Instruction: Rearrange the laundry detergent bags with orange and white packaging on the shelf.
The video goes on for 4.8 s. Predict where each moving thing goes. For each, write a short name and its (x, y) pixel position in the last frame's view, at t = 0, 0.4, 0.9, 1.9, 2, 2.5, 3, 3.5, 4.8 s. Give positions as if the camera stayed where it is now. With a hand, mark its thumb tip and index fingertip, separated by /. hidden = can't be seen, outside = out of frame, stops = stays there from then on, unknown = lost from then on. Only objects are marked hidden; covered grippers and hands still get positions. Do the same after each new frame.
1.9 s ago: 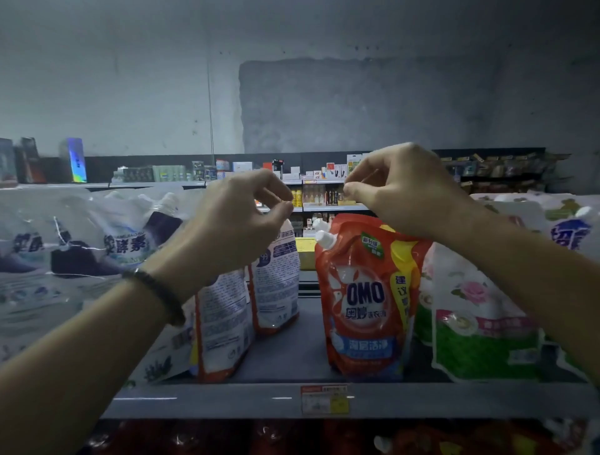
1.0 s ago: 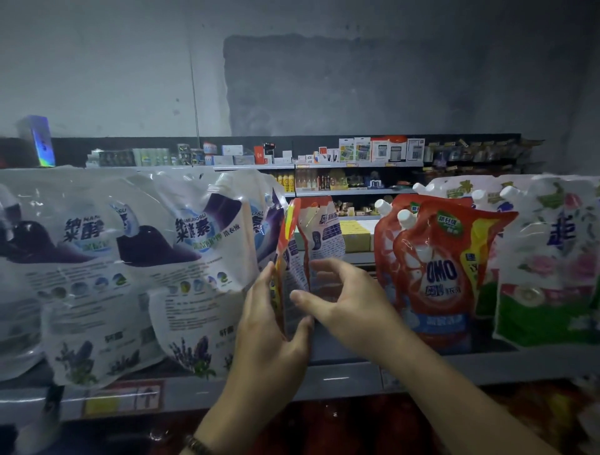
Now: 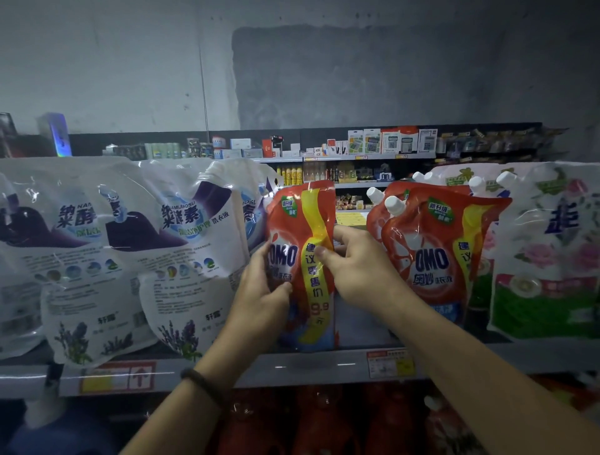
orange OMO detergent pouch: (302, 265) (306, 267) (315, 264) (324, 268) stops
orange OMO detergent pouch: (319, 238) (319, 238) (319, 238) (319, 238) (319, 238) (319, 238) (319, 238) (319, 238) (325, 191)
left hand: (289, 284)/(282, 244) (305, 278)/(284, 256) (322, 281)/(286, 259) (335, 294)/(295, 267) (337, 295)/(295, 268) (331, 293)/(294, 270) (253, 157)/(274, 183) (303, 164)/(293, 183) (309, 189)/(310, 189)
right hand: (314, 244)/(308, 248) (332, 243)/(324, 247) (355, 244)/(355, 256) (373, 264)/(379, 254) (376, 264)/(378, 256) (389, 230)/(391, 236) (374, 151)/(375, 167) (340, 162)/(347, 173) (309, 192)/(325, 194)

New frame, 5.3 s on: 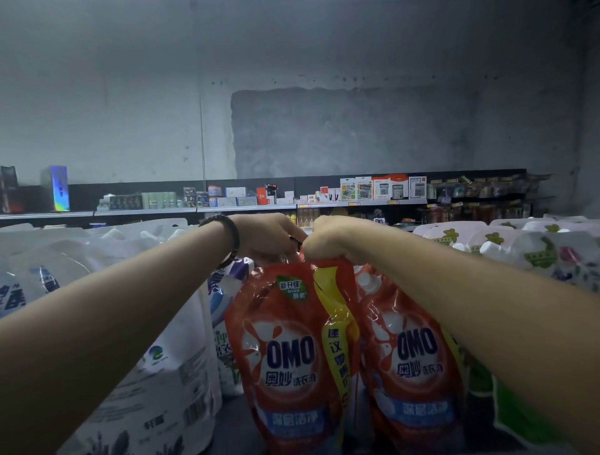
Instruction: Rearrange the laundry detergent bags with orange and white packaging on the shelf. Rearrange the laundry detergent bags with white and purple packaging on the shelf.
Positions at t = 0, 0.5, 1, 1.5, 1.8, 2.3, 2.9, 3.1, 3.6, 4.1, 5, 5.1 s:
white and purple detergent pouch: (157, 361) (157, 361) (157, 361) (157, 361) (157, 361) (157, 361) (157, 361) (157, 361) (157, 361) (157, 361) (130, 341) (133, 341)
left hand: (291, 249)/(313, 248) (304, 256)/(306, 256) (291, 252)/(286, 254) (288, 243)/(286, 248) (287, 249)/(297, 251) (278, 255)/(278, 263) (273, 239)/(271, 246) (256, 228)/(253, 231) (119, 272)/(119, 268) (9, 407)/outside (113, 412)/(92, 360) (117, 411)/(96, 364)
right hand: (307, 256)/(315, 249) (309, 251)/(311, 247) (333, 243)/(339, 253) (330, 245)/(331, 241) unknown

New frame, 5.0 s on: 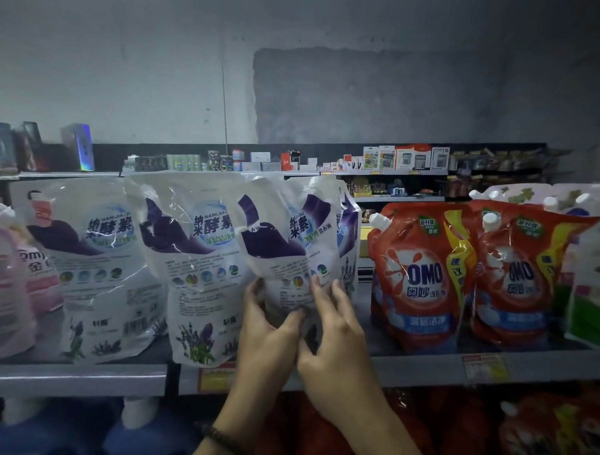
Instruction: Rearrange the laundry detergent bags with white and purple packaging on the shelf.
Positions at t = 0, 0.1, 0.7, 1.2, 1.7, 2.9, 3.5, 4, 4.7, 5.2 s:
white and purple detergent pouch: (289, 265) (290, 265) (296, 265) (300, 261) (311, 259) (315, 261) (320, 262) (322, 262) (327, 265) (333, 263)
left hand: (297, 311)/(272, 276) (300, 311)/(278, 278) (310, 289)/(292, 280) (305, 285)/(299, 278) (329, 299)/(315, 285) (325, 286)/(306, 288) (321, 330)/(291, 291) (342, 326)/(292, 282) (332, 332)/(288, 287) (271, 316)/(258, 299)
right hand: (294, 326)/(314, 265) (292, 328)/(313, 265) (282, 339)/(321, 267) (293, 347)/(325, 264) (306, 329)/(331, 259) (334, 296)/(337, 271) (342, 277)/(343, 278) (354, 272)/(352, 278) (348, 309)/(364, 287) (299, 319)/(305, 303)

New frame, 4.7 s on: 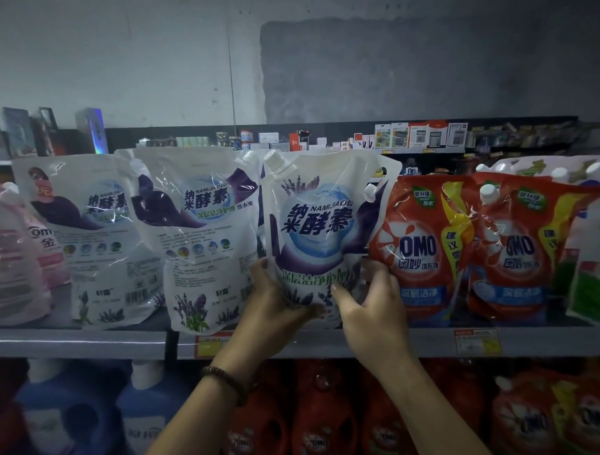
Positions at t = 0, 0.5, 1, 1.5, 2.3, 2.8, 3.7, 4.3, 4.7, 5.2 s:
white and purple detergent pouch: (200, 239) (200, 239) (192, 239) (191, 235) (193, 235) (181, 226) (189, 242) (202, 245) (204, 242) (208, 237)
left hand: (322, 304)/(279, 261) (259, 287)/(245, 270) (183, 278)/(144, 250) (200, 279)/(190, 242) (197, 262)/(198, 248) (179, 264)/(177, 259) (164, 271)/(177, 249) (182, 227)/(214, 244) (192, 272)/(213, 243) (199, 270)/(202, 228)
right hand: (335, 281)/(353, 260) (284, 289)/(290, 274) (193, 286)/(217, 251) (164, 271)/(202, 235) (143, 283)/(197, 229) (112, 270)/(150, 231) (161, 245)/(177, 233) (189, 239)/(178, 239) (207, 223)/(197, 242) (218, 210)/(214, 232)

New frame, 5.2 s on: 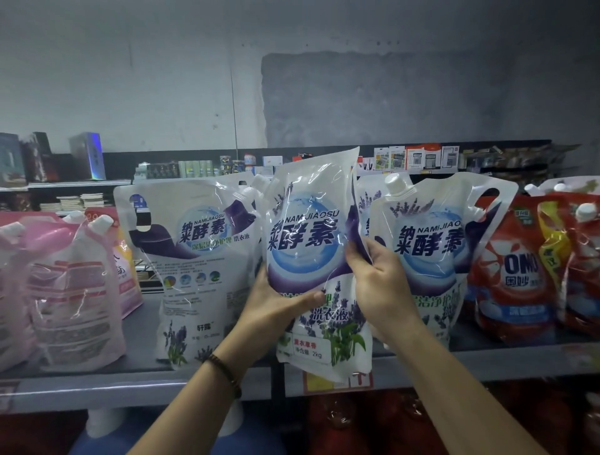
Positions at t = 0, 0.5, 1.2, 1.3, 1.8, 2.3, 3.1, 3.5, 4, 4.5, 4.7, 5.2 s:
white and purple detergent pouch: (317, 263) (306, 241) (306, 259) (306, 258) (313, 260) (318, 261) (324, 260) stops
white and purple detergent pouch: (195, 269) (195, 269) (195, 269) (195, 269) (195, 269) (195, 269) (195, 269) (192, 269) (195, 268) (198, 269) (196, 268) (179, 252)
left hand: (326, 298)/(304, 253) (332, 278)/(280, 250) (334, 287)/(279, 259) (334, 289)/(278, 260) (343, 304)/(288, 263) (345, 307)/(290, 264) (183, 300)/(157, 280) (193, 310)/(164, 268) (204, 311)/(187, 276) (205, 304)/(193, 271) (201, 296)/(190, 272) (184, 284)/(175, 281)
right hand: (347, 235)/(334, 257) (346, 220)/(336, 242) (342, 240)/(350, 258) (350, 242)/(356, 253) (371, 263)/(377, 250) (359, 282)/(368, 268) (217, 318)/(231, 291) (188, 304)/(207, 272) (159, 313)/(204, 268) (150, 315)/(205, 264) (142, 314)/(200, 263) (121, 293)/(146, 257)

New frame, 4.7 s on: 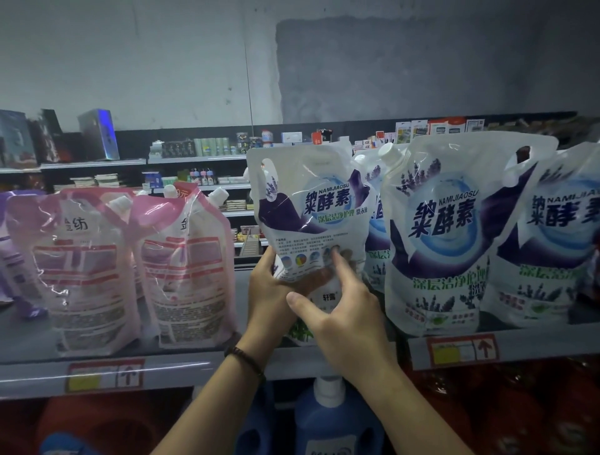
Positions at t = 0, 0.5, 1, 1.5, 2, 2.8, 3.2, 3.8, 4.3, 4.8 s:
white and purple detergent pouch: (316, 242) (313, 225) (293, 234) (289, 248) (288, 260) (300, 241) (288, 226) (309, 240) (315, 243) (318, 243)
left hand: (332, 271)/(308, 247) (321, 258)/(314, 255) (313, 275)/(302, 264) (312, 296)/(281, 237) (247, 242)/(280, 246) (264, 242)/(279, 235) (275, 247)/(253, 227) (328, 293)/(270, 244) (333, 307)/(286, 250) (342, 308)/(289, 252)
right hand: (289, 289)/(329, 237) (285, 267)/(300, 229) (274, 261)/(287, 238) (279, 255)/(280, 243) (300, 251)/(293, 235) (271, 291)/(290, 245) (303, 266)/(302, 235) (323, 271)/(325, 243) (334, 280)/(345, 252) (343, 281)/(358, 266)

